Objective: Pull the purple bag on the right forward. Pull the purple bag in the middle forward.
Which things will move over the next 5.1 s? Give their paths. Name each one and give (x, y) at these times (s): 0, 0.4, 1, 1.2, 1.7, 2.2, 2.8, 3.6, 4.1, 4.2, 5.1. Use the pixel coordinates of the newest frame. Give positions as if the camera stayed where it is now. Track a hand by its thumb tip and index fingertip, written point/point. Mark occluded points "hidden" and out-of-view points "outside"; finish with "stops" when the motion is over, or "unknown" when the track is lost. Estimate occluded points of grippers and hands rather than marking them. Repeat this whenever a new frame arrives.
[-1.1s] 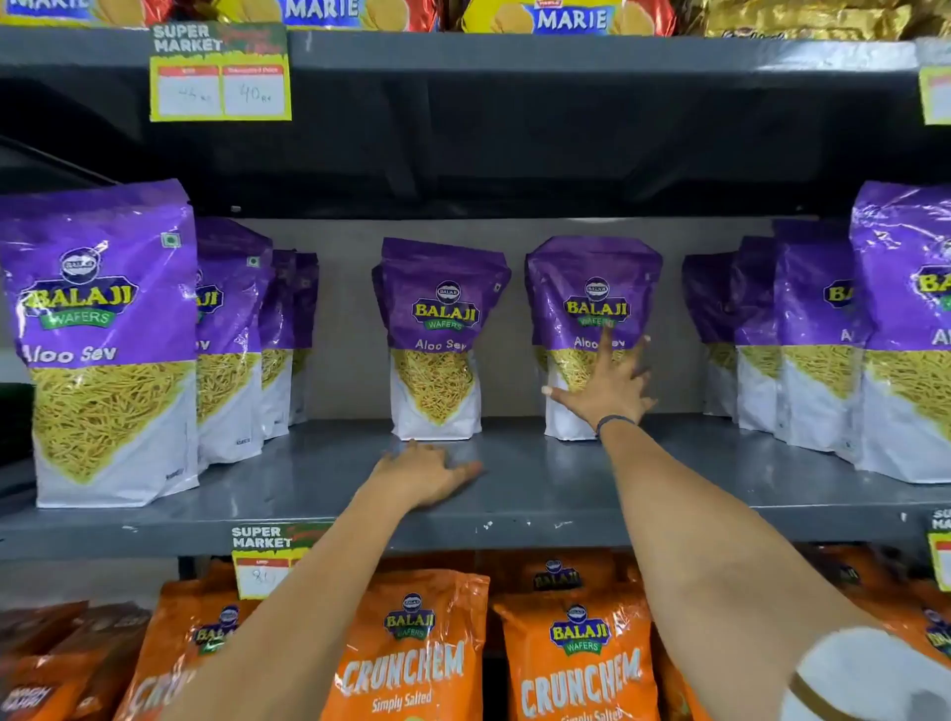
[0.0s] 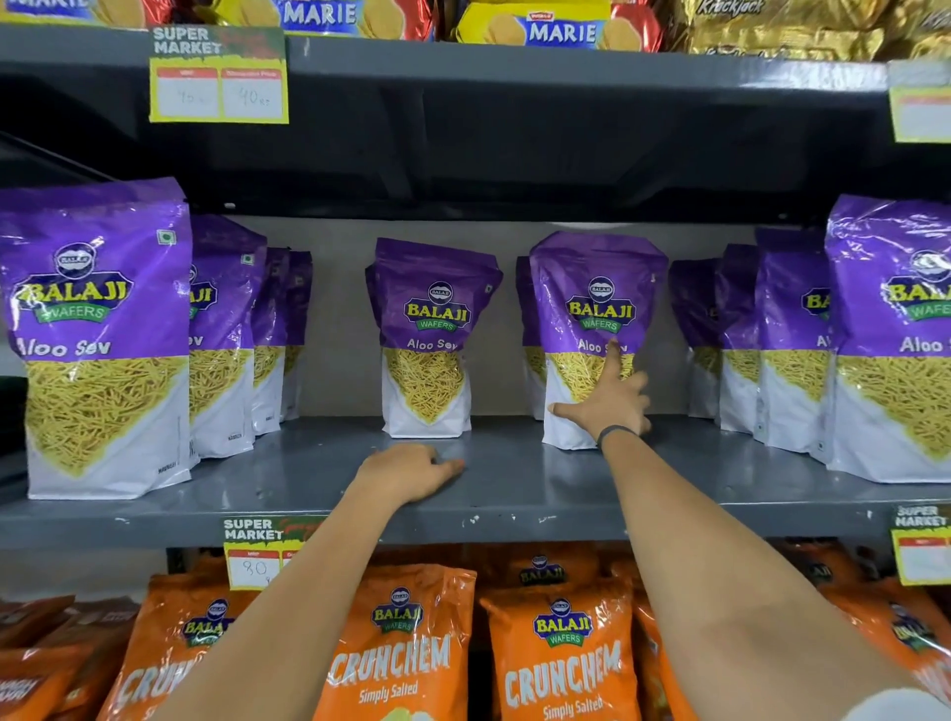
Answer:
purple Balaji Aloo Sev bag: (597, 339) (608, 341) (623, 341) (629, 341) (639, 339) (641, 341) (616, 344) stops
purple Balaji Aloo Sev bag: (432, 337) (432, 337) (432, 337) (432, 337) (432, 337) (432, 337) (418, 340) (425, 339) (421, 339) (420, 339) (407, 342)
left hand: (461, 457)/(437, 470) (450, 455)/(428, 477) (442, 454)/(423, 474) (442, 455)/(423, 472) (444, 457)/(426, 475) (411, 451)/(398, 442) (322, 457)/(325, 446) (327, 458)/(331, 456) (326, 458)/(330, 453) (325, 458)/(330, 454) (312, 455)/(311, 458)
right hand: (550, 411)/(615, 343) (559, 417)/(627, 351) (568, 426)/(646, 356) (572, 430)/(653, 358) (576, 430)/(663, 356) (554, 401)/(629, 340) (387, 365)/(440, 315) (384, 393)/(433, 331) (377, 397)/(427, 332) (375, 399)/(426, 333) (352, 424)/(416, 332)

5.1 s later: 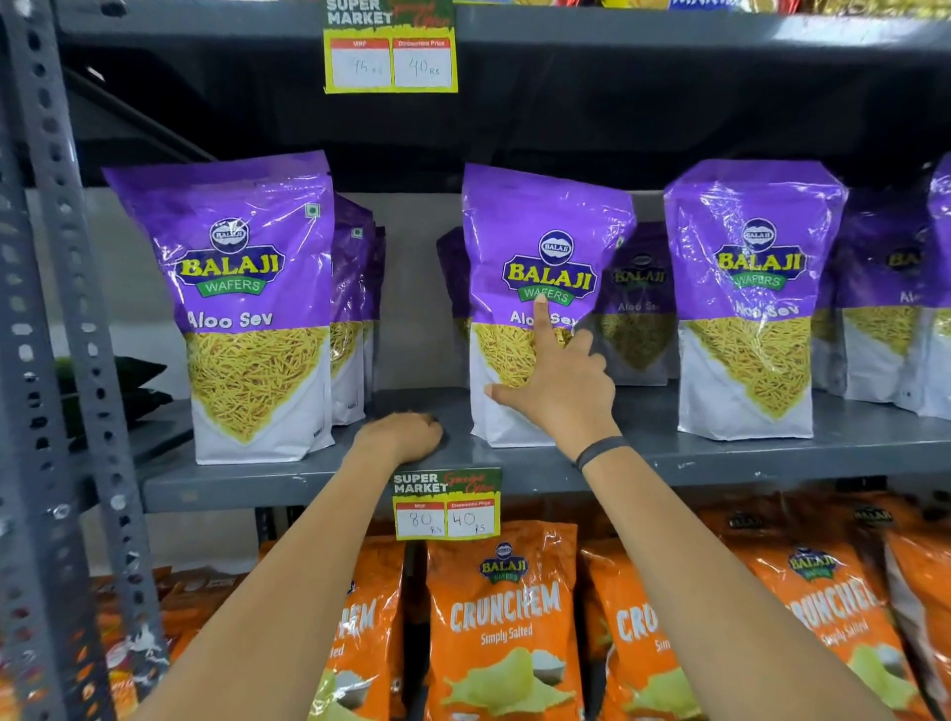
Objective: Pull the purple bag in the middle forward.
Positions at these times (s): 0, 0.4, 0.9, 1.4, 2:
right hand: (488, 386)/(544, 297) (487, 394)/(552, 292) (483, 394)/(557, 290) (540, 440)/(528, 371) (534, 443)/(511, 379)

